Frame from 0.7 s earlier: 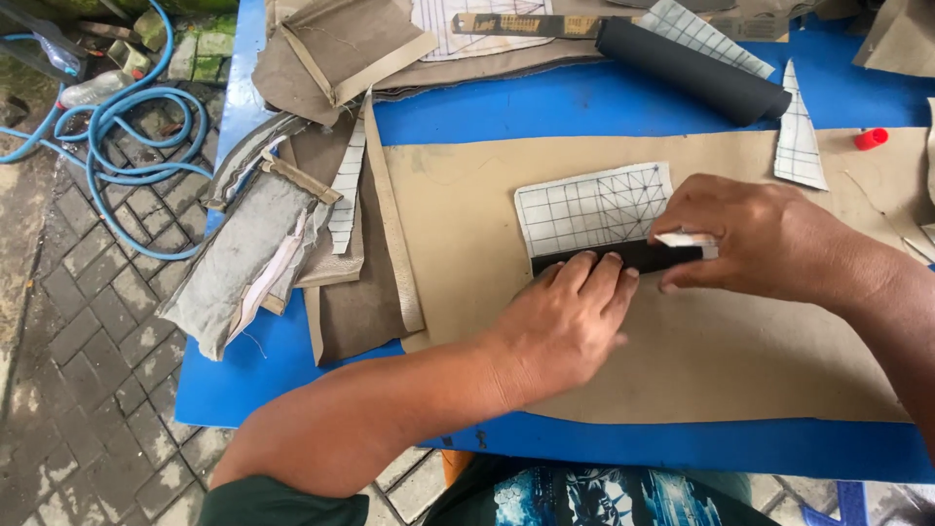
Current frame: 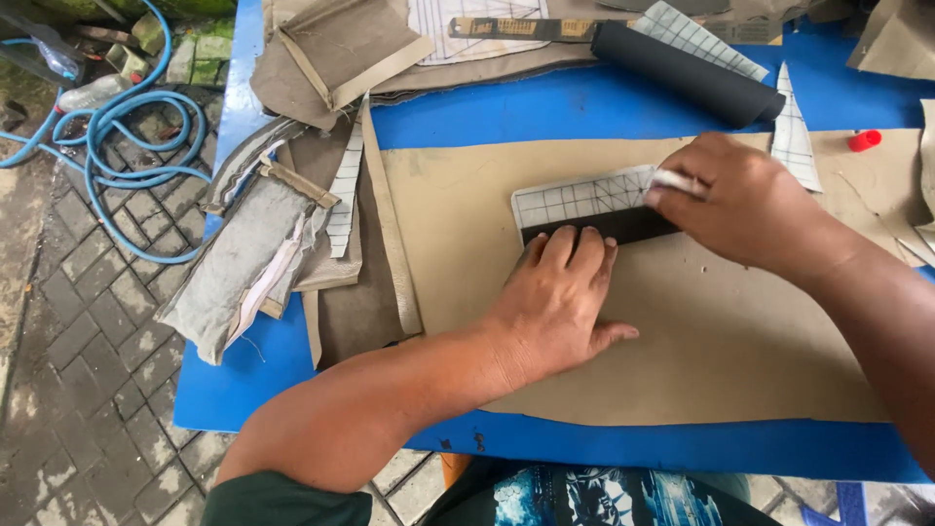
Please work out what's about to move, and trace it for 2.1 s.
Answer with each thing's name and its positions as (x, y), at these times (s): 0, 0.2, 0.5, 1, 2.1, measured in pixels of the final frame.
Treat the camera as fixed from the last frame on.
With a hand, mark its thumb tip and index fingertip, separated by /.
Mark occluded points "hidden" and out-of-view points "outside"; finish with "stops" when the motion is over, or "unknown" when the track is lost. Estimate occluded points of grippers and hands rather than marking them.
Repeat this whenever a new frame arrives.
black sheet with white grid backing: (599, 218) (586, 217) (542, 229) (602, 214) (609, 199)
small white glue tube: (676, 183) (608, 168) (528, 182) (693, 156) (672, 169)
left hand: (635, 335)/(608, 238) (639, 340)/(606, 236) (628, 338)/(602, 253) (635, 335)/(608, 237) (545, 199)/(573, 168)
right hand: (654, 195)/(662, 188) (600, 194)/(577, 170) (511, 196)/(508, 178) (672, 172)/(681, 188) (649, 192)/(639, 164)

